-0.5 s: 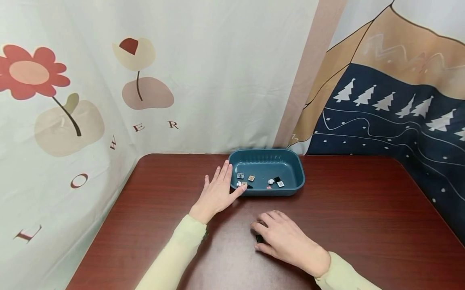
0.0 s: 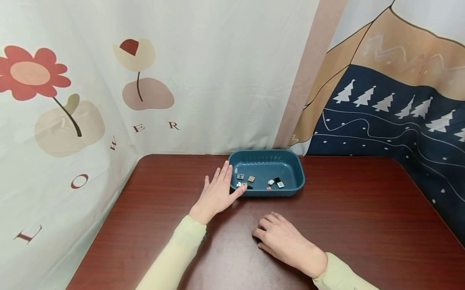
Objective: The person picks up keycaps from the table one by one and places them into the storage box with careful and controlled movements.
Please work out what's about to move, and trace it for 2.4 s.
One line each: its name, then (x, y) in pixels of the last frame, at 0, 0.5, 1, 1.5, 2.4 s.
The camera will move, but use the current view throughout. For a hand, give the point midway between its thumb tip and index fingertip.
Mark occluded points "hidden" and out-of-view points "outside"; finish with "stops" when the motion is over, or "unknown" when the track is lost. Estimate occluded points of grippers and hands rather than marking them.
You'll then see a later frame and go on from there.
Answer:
black keycap: (258, 240) (258, 240) (261, 220) (272, 189) hidden
right hand: (251, 242) (252, 242) (253, 222) (264, 191) unknown

